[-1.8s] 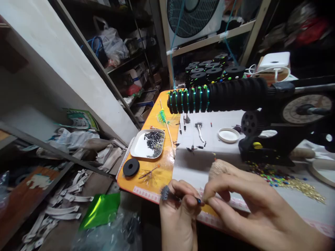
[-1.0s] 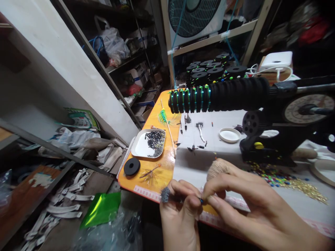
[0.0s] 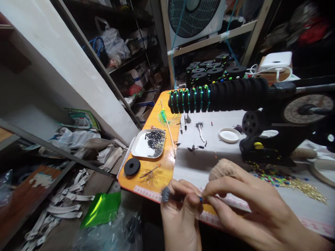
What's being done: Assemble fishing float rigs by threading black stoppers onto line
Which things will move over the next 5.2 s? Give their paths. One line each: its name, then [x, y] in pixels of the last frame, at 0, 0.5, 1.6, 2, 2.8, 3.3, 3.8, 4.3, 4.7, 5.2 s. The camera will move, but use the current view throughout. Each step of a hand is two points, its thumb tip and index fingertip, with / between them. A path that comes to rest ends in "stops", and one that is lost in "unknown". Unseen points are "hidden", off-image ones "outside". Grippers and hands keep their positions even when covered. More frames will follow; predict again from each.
bunch of gray-black stoppers on wire stem: [165, 195] [169, 191] [164, 203] [161, 204] [165, 205] [169, 210] [168, 210] [171, 215] [200, 239] [165, 196]
small black float rig fitting on line: [200, 199] [203, 197] [200, 190] [199, 190] [203, 191] [203, 189] [204, 193] [204, 193] [206, 191] [208, 190]
left hand: [194, 192]/[192, 203] [195, 190]/[197, 201] [192, 190]/[191, 187] [200, 191]/[194, 192] [204, 191]/[198, 194] [201, 190]/[197, 194] [204, 193]/[196, 196] [203, 192]/[198, 197] [197, 198]/[208, 199] [204, 212]/[186, 171]
right hand: [212, 199]/[206, 205] [210, 192]/[206, 201] [208, 193]/[197, 189] [213, 196]/[195, 185] [204, 192]/[194, 168] [213, 188]/[208, 175] [219, 186]/[210, 182] [218, 197]/[210, 191] [211, 189]/[204, 184] [209, 192]/[207, 184]

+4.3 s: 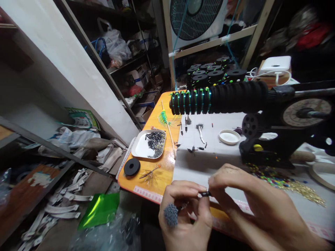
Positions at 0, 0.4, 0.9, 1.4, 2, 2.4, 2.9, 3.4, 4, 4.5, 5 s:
bunch of gray-black stoppers on wire stem: [171, 215] [200, 240] [165, 196] [174, 215] [161, 209] [166, 193] [178, 192] [172, 208] [168, 207] [166, 202] [170, 219]
small black float rig fitting on line: [204, 194] [206, 192] [208, 190] [210, 191] [203, 190] [209, 184] [211, 191] [213, 198] hidden hidden hidden
left hand: [203, 193]/[198, 198] [197, 198]/[208, 200] [204, 213]/[187, 172] [212, 198]/[210, 195] [188, 189]/[196, 196] [194, 199]/[189, 167] [208, 184]/[216, 189] [202, 201]/[215, 217] [199, 214]/[214, 235] [193, 226]/[194, 241] [180, 190]/[193, 200]
right hand: [218, 198]/[210, 192] [211, 190]/[204, 185] [209, 193]/[208, 185] [212, 183]/[212, 177] [209, 180]/[207, 181] [218, 182]/[212, 183] [229, 196]/[205, 194] [229, 194]/[212, 196] [234, 208]/[217, 202] [234, 159]/[209, 160] [197, 211]/[191, 207]

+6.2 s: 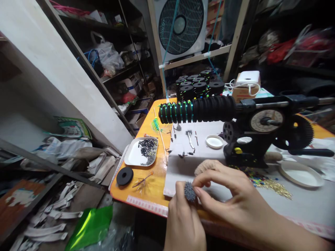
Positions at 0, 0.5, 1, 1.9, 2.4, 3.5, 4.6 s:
bunch of gray-black stoppers on wire stem: [190, 193] [167, 188] [178, 193] [180, 197] [181, 198] [141, 248] [179, 203]
left hand: [187, 197]/[179, 182] [182, 190]/[180, 198] [197, 191]/[186, 197] [197, 192]/[188, 207] [191, 196]/[188, 211] [150, 232]/[161, 235] [196, 194]/[201, 199]
right hand: [199, 184]/[196, 193] [198, 183]/[196, 191] [198, 183]/[198, 193] [198, 183]/[197, 190] [206, 212]/[193, 192] [206, 188]/[193, 193] [200, 200]/[194, 191]

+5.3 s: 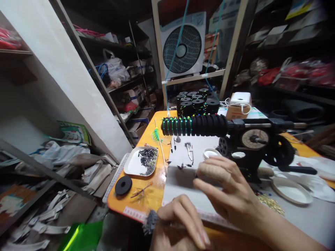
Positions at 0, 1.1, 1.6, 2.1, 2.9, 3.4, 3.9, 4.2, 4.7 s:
bunch of gray-black stoppers on wire stem: [151, 222] [166, 243] [137, 222] [140, 204] [145, 180] stops
left hand: [188, 227]/outside [186, 220]/[186, 226] [140, 230]/[151, 230] [108, 198]/[119, 194] [128, 181]/[137, 175] [178, 176]/[182, 165] [207, 172]/[195, 160] [197, 164]/[193, 147] [196, 151]/[198, 147]
right hand: [210, 179]/[196, 184] [188, 126]/[191, 122] [189, 123]/[192, 120] [190, 121]/[191, 116] [195, 148]/[192, 146] [194, 145]/[195, 153] [208, 158]/[213, 167] [204, 157]/[214, 170] [198, 159]/[197, 166]

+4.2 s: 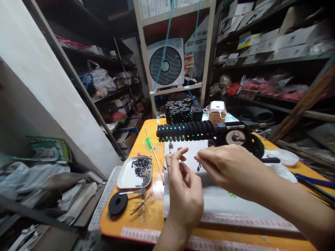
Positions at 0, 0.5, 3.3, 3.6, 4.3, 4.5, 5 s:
small black float rig fitting on line: [198, 168] hidden [197, 185] stops
tiny metal swivel: hidden hidden hidden [133, 166] [195, 236] [192, 238] [191, 237]
left hand: [194, 166]/[189, 150] [192, 153]/[193, 150] [136, 174]/[138, 177] [131, 170]/[132, 171] [188, 234]/[187, 237] [190, 235]/[189, 238] [186, 236]/[189, 237]
right hand: [199, 158]/[209, 170] [194, 161]/[194, 168] unknown

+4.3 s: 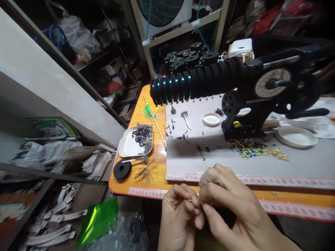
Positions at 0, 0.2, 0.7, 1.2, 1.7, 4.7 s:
right hand: [207, 201]/[212, 219] [208, 205]/[213, 225] [204, 207]/[206, 223] [203, 206]/[212, 223] [203, 202]/[210, 221] [258, 177]/[256, 175]

